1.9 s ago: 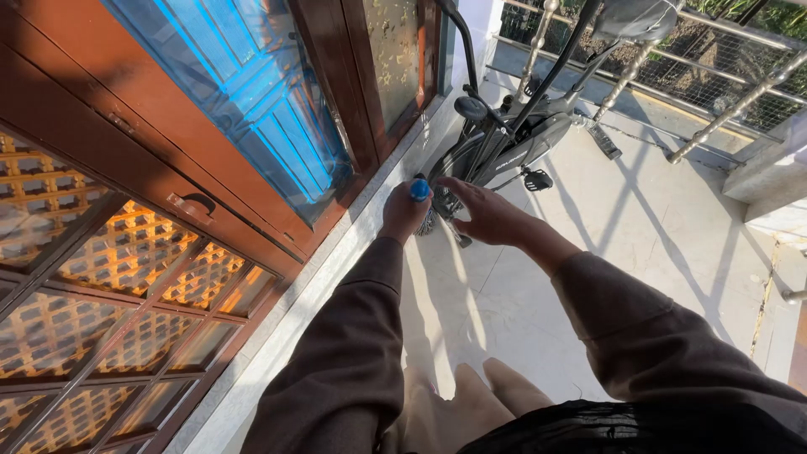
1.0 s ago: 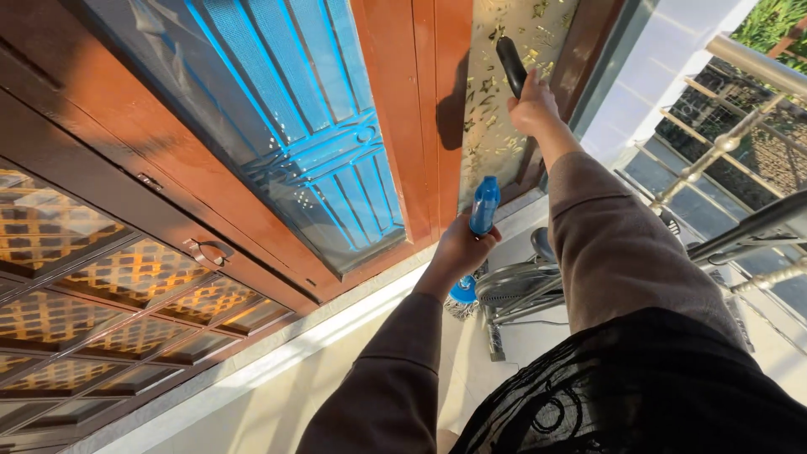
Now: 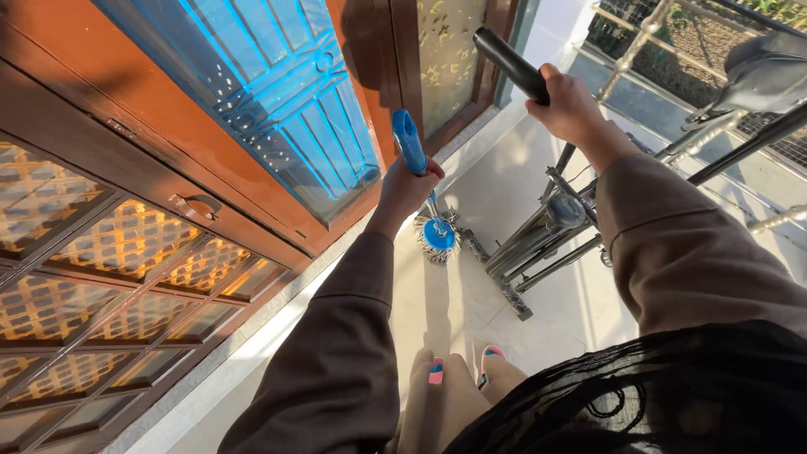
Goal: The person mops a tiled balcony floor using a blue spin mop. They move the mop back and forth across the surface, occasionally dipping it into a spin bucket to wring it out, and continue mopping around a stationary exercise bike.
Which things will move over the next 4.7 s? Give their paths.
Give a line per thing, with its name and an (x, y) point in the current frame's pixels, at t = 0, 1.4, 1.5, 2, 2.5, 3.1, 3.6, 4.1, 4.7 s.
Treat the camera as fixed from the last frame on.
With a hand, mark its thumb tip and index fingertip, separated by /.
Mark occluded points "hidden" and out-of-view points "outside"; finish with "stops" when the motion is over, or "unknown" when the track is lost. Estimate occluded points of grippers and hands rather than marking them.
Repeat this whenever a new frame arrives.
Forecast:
blue spin mop: (430, 202) (648, 306) (658, 311) (650, 297) (659, 223) (542, 215) (525, 261) (560, 150) (637, 65)
black exercise bike: (567, 221) outside outside (712, 299) stops
left hand: (432, 181)/(438, 182) (773, 354)/(759, 346) (785, 362)/(773, 352) (750, 332)/(739, 328) (635, 230)/(628, 231) (562, 255)/(559, 257) (529, 303)/(532, 305) (558, 193)/(562, 195) (633, 125)/(640, 118)
right hand: (535, 107)/(541, 89) outside outside outside (786, 187)/(782, 209) (534, 256)/(539, 273) (506, 325)/(516, 310) (541, 186)/(546, 180) (618, 85)/(623, 84)

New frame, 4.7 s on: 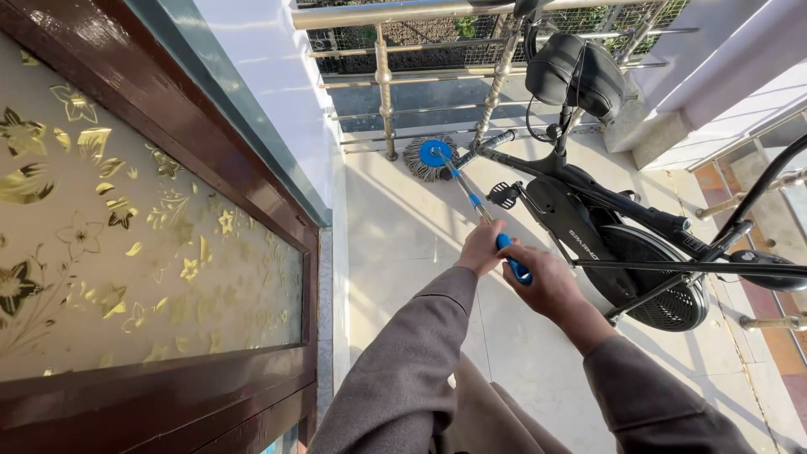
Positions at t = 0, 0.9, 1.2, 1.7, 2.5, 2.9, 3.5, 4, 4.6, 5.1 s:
blue spin mop: (475, 202) (516, 173) (528, 182) (500, 177) (466, 177) (446, 189) (377, 170) (374, 180) (364, 196) (369, 205)
left hand: (514, 244)/(506, 225) (524, 206)/(526, 204) (541, 218)/(542, 223) (508, 214)/(513, 215) (483, 212)/(487, 211) (467, 224)/(471, 224) (394, 208)/(400, 199) (398, 217)/(405, 215) (398, 244)/(398, 244) (405, 230)/(402, 229)
right hand: (503, 266)/(502, 255) (552, 234)/(548, 225) (586, 248)/(580, 237) (545, 242)/(542, 235) (509, 226)/(506, 218) (490, 251)/(490, 243) (403, 224)/(398, 216) (401, 239)/(394, 232) (381, 279)/(392, 275) (380, 252)/(388, 262)

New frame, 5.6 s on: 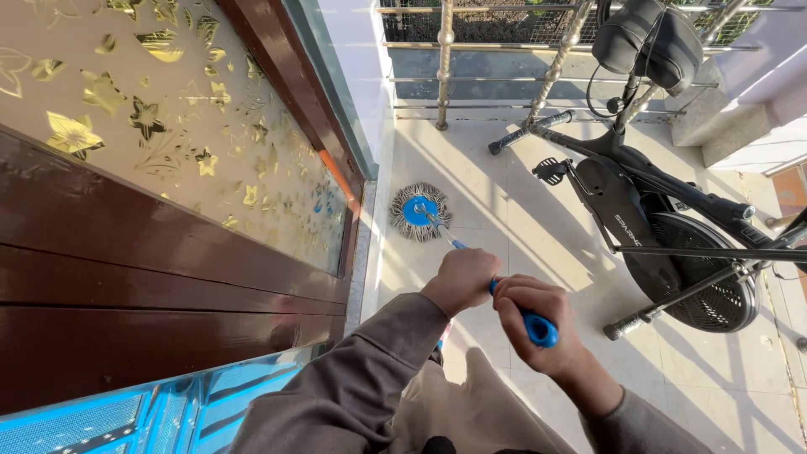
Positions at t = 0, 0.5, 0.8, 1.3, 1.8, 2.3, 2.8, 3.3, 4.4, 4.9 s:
blue spin mop: (458, 245) (448, 170) (480, 134) (537, 157) (549, 193) (616, 322) (654, 288) (744, 378) (670, 273) (746, 382)
left hand: (496, 283)/(480, 285) (464, 210)/(467, 213) (497, 176)/(499, 182) (567, 214)/(555, 216) (539, 247)/(543, 247) (609, 371)/(606, 369) (643, 352)/(635, 341) (736, 438)/(726, 434) (680, 308)/(667, 306) (750, 407)/(742, 403)
right hand: (501, 309)/(499, 324) (454, 215)/(462, 232) (492, 164)/(497, 182) (575, 212)/(567, 224) (544, 261)/(541, 264) (647, 439)/(640, 440) (672, 400)/(678, 410) outside (762, 381)/(755, 374) outside

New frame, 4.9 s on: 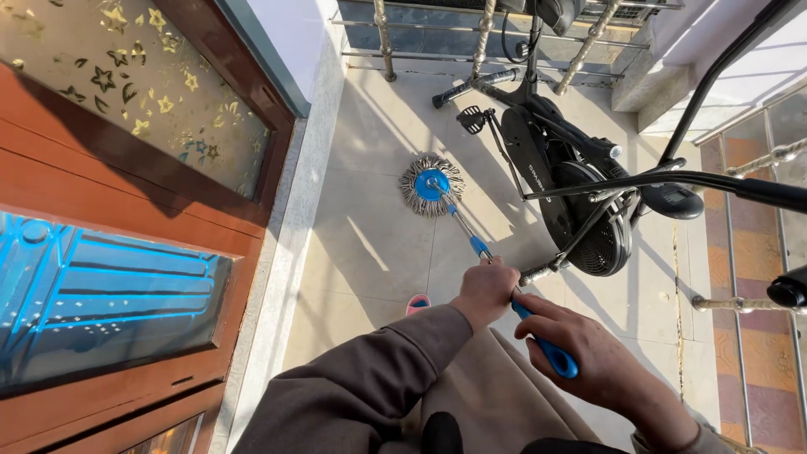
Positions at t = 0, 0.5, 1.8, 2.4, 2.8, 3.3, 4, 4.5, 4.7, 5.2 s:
blue spin mop: (479, 246) (417, 116) (481, 259) (409, 186) (344, 172) (309, 215) (372, 406) (391, 254) (417, 275) (474, 281)
left hand: (510, 284)/(508, 282) (439, 155)/(445, 153) (519, 276)/(518, 282) (440, 209)/(444, 212) (398, 184)/(401, 189) (351, 228)/(356, 228) (422, 398)/(424, 398) (437, 270)/(446, 262) (470, 297)/(470, 302) (503, 306)/(509, 305)
right hand: (532, 341)/(520, 335) (439, 162)/(432, 155) (544, 346)/(536, 334) (422, 251)/(425, 243) (368, 207)/(368, 205) (329, 270)/(331, 266) outside (404, 328)/(406, 342) (449, 348)/(445, 363) (465, 358)/(465, 364)

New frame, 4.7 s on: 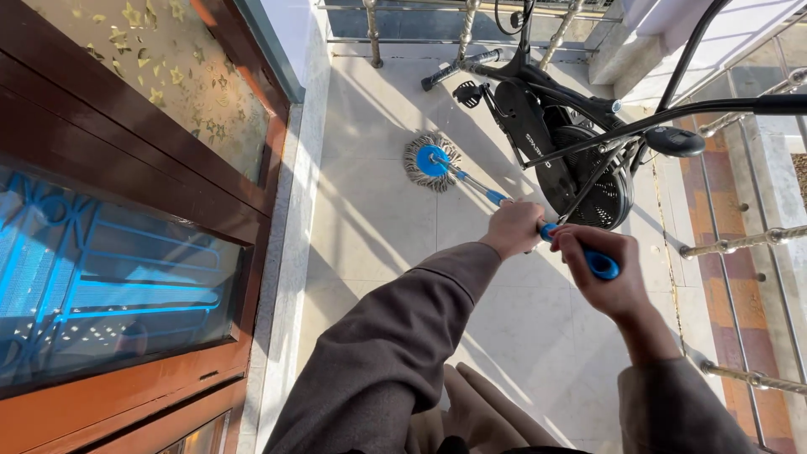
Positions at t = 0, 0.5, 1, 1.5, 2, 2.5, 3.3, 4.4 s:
blue spin mop: (496, 198) (543, 204) (619, 390) (545, 425) (393, 232) (384, 282) (498, 413) (506, 368)
left hand: (537, 223)/(535, 229) (558, 236)/(564, 235) (624, 397)/(628, 403) (559, 411)/(565, 413) (413, 223)/(420, 235) (418, 275)/(424, 275) (538, 377)/(542, 378) (516, 376)/(523, 373)
right hand: (562, 241)/(557, 257) (569, 256)/(568, 263) outside outside (426, 294)/(420, 286) (441, 353)/(432, 348) outside outside

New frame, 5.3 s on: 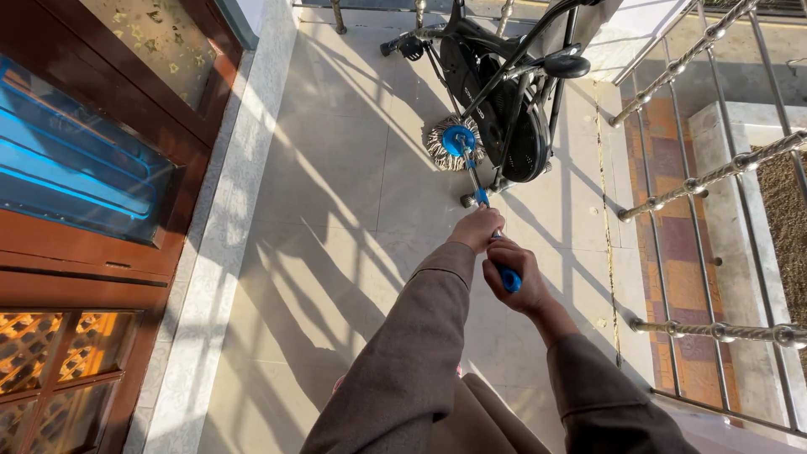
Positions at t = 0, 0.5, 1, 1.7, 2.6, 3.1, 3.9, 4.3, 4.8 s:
blue spin mop: (480, 197) (444, 348) outside (437, 304) (315, 205) (246, 215) outside (218, 413) outside
left hand: (497, 233)/(494, 234) (466, 358)/(469, 359) outside (472, 306)/(473, 311) (369, 220)/(371, 218) (314, 224)/(315, 220) outside (287, 390)/(288, 392) (254, 408)/(252, 405)
right hand: (485, 257)/(496, 274) outside outside (479, 425)/(500, 429) (337, 256)/(334, 245) (257, 264)/(256, 256) outside outside outside

